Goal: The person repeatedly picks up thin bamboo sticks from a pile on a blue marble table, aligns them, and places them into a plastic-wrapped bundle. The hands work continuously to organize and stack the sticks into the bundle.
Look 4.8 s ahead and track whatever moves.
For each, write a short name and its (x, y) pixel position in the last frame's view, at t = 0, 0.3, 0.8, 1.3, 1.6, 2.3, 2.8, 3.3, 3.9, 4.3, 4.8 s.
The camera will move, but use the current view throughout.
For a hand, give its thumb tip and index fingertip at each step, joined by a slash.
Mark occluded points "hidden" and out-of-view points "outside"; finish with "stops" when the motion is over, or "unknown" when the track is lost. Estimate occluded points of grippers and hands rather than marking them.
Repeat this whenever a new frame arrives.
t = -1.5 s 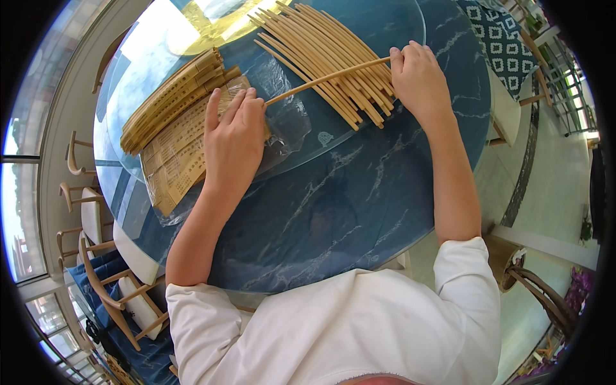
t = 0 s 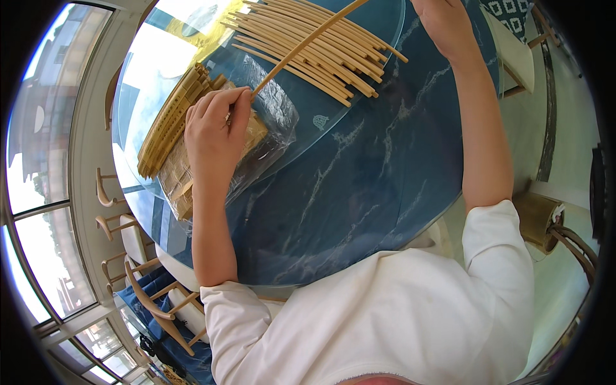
bamboo chopstick: (313, 37) (309, 39) (322, 39) (323, 41) (322, 40) (284, 78) (284, 92) (279, 94) (274, 98) stops
printed brown paper chopstick sleeve: (185, 179) (209, 149) (253, 102) (255, 105) (255, 101) (200, 160) (207, 156) (209, 161) stops
left hand: (249, 97)/(243, 93) (241, 97)/(243, 95) (251, 115)/(253, 103) (254, 119)/(254, 111) (252, 113)/(248, 107) (266, 104)/(260, 97) (276, 108)/(263, 105) (273, 108)/(265, 109) stops
right hand: outside outside outside outside outside (339, 28)/(364, 35) (353, 46)/(363, 40) (324, 72)/(339, 38) (303, 107)/(315, 43) (293, 128)/(300, 60) (289, 152)/(283, 82)

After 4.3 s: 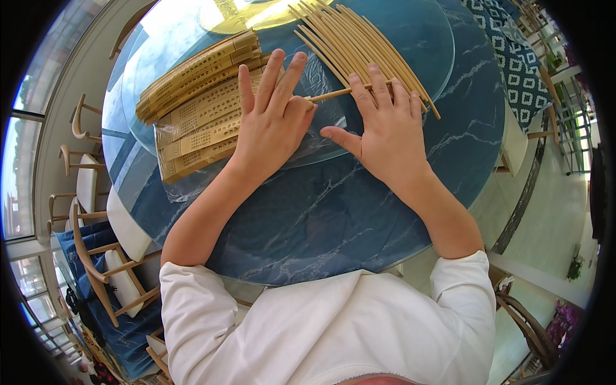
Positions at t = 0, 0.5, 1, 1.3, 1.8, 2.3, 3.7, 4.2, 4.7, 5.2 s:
bamboo chopstick: (316, 99) (316, 99) (314, 102) (313, 104) (311, 107) (317, 113) hidden (292, 105) hidden hidden
printed brown paper chopstick sleeve: (225, 131) (226, 131) (226, 132) (227, 132) (224, 134) (228, 130) (223, 130) (191, 140) (194, 136) (194, 136)
bamboo chopstick: hidden hidden hidden hidden hidden hidden hidden hidden (379, 48) (363, 63)
left hand: (310, 107)/(302, 109) (309, 107)/(303, 109) (311, 110)/(300, 108) (312, 110)/(303, 104) (306, 117)/(305, 109) (311, 127)/(310, 112) (305, 111)/(299, 102) (274, 112)/(269, 102) (274, 100)/(268, 99) (271, 99)/(266, 99)
right hand: (323, 133)/(356, 77) (309, 153)/(334, 88) (291, 163)/(306, 91) (287, 168)/(299, 95) (291, 173)/(292, 105) (296, 176)/(303, 106) (370, 107)/(379, 99) (389, 125)/(390, 113) (463, 48)/(448, 45) (482, 52)/(469, 46)

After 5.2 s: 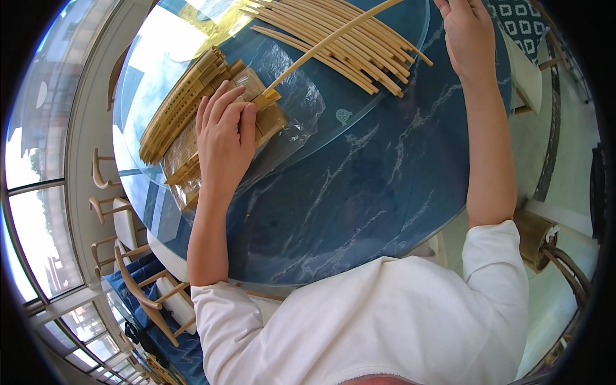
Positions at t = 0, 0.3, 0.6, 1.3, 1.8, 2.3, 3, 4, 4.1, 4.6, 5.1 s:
printed brown paper chopstick sleeve: (191, 164) (189, 164) (188, 166) (190, 173) (195, 163) (204, 152) (202, 164) (208, 161) stops
bamboo chopstick: (332, 37) (332, 40) (332, 38) (308, 62) (286, 85) (284, 101) (282, 102) (291, 106) (291, 107) stops
left hand: (250, 106)/(248, 106) (251, 105)/(248, 106) (249, 103)/(247, 102) (249, 102)/(249, 99) (257, 105)/(257, 95) (272, 113)/(262, 108) (274, 115)/(265, 111) (288, 116)/(281, 110) stops
right hand: outside outside outside (381, 17)/(388, 22) (346, 51)/(354, 44) (340, 78)/(341, 64) (337, 73)/(338, 62) (326, 124)/(300, 95) (322, 129)/(299, 98) (320, 128)/(303, 106) (325, 124)/(298, 112)

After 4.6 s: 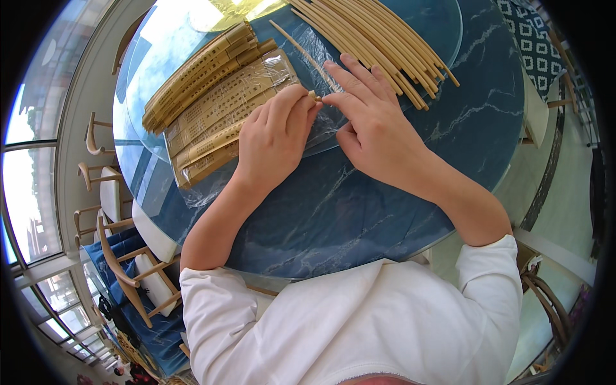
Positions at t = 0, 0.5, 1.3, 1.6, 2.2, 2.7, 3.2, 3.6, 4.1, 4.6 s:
printed brown paper chopstick sleeve: (226, 136) (226, 133) (270, 114) (220, 79) (199, 54) (203, 50) (184, 64) stops
left hand: (314, 108)/(311, 99) (314, 110)/(311, 101) (280, 117)/(281, 100) (216, 94)/(218, 64) (197, 57)/(201, 49) (203, 51)/(200, 47) (289, 110)/(269, 82) stops
right hand: (342, 123)/(330, 98) (348, 121)/(324, 104) (343, 99)/(332, 80) (315, 85)/(302, 58) (237, 41)/(233, 36) (270, 20)/(264, 18) (301, 80)/(296, 66) (297, 72)/(292, 60) (293, 72)/(294, 63) (293, 73)/(296, 66)

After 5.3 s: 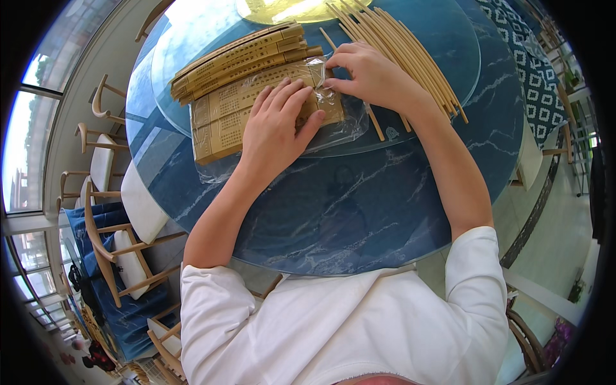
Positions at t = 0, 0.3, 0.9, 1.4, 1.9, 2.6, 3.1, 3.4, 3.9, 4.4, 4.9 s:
bamboo chopstick: (370, 112) (370, 112) (370, 112) (370, 112) (370, 112) (370, 112) (370, 112) (370, 112) (374, 75) (461, 66) (466, 76)
printed brown paper chopstick sleeve: hidden hidden hidden hidden hidden (361, 27) (329, 73) (260, 92) (256, 91) (260, 87) (260, 87)
left hand: (320, 114)/(308, 87) (318, 113)/(308, 88) (319, 115)/(308, 88) (318, 115)/(307, 89) (318, 114)/(307, 88) (349, 44)/(352, 35) (340, 90)/(332, 56) (338, 72)/(335, 64) (328, 72)/(328, 60) (329, 84)/(337, 64) (327, 88)/(334, 62)
right hand: (328, 83)/(327, 66) (327, 83)/(330, 68) (330, 83)/(326, 67) (328, 79)/(325, 69) (329, 65)/(336, 63) outside/(424, 10) (342, 48)/(350, 65) (387, 65)/(395, 73) (386, 106)/(394, 105) (539, 88)/(524, 71) (535, 79)/(517, 71)

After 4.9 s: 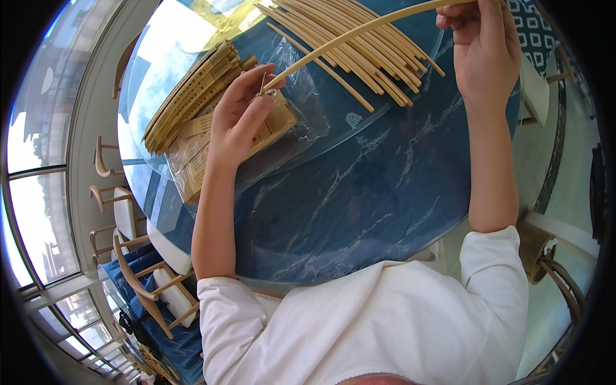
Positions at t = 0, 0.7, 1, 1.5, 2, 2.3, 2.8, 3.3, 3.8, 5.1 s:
bamboo chopstick: (371, 25) (369, 25) (369, 21) (371, 23) (374, 27) (379, 31) (384, 32) (385, 34) (382, 36) (404, 32)
printed brown paper chopstick sleeve: (204, 124) (203, 124) (203, 123) (203, 123) (203, 124) (204, 124) (206, 124) (261, 108) (255, 101) (244, 103)
left hand: (268, 98)/(269, 67) (262, 97)/(266, 83) (260, 93)/(266, 75) (264, 94)/(267, 71) (266, 93)/(271, 73) (270, 90)/(272, 81) (270, 87)/(275, 83) (280, 90)/(276, 91) (272, 88)/(267, 87) (261, 84)/(259, 83)
right hand: outside outside (505, 2)/outside (507, 3)/outside (513, 8)/(484, 2) (507, 5)/(480, 2) (513, 6)/outside (503, 5)/(476, 1) outside outside

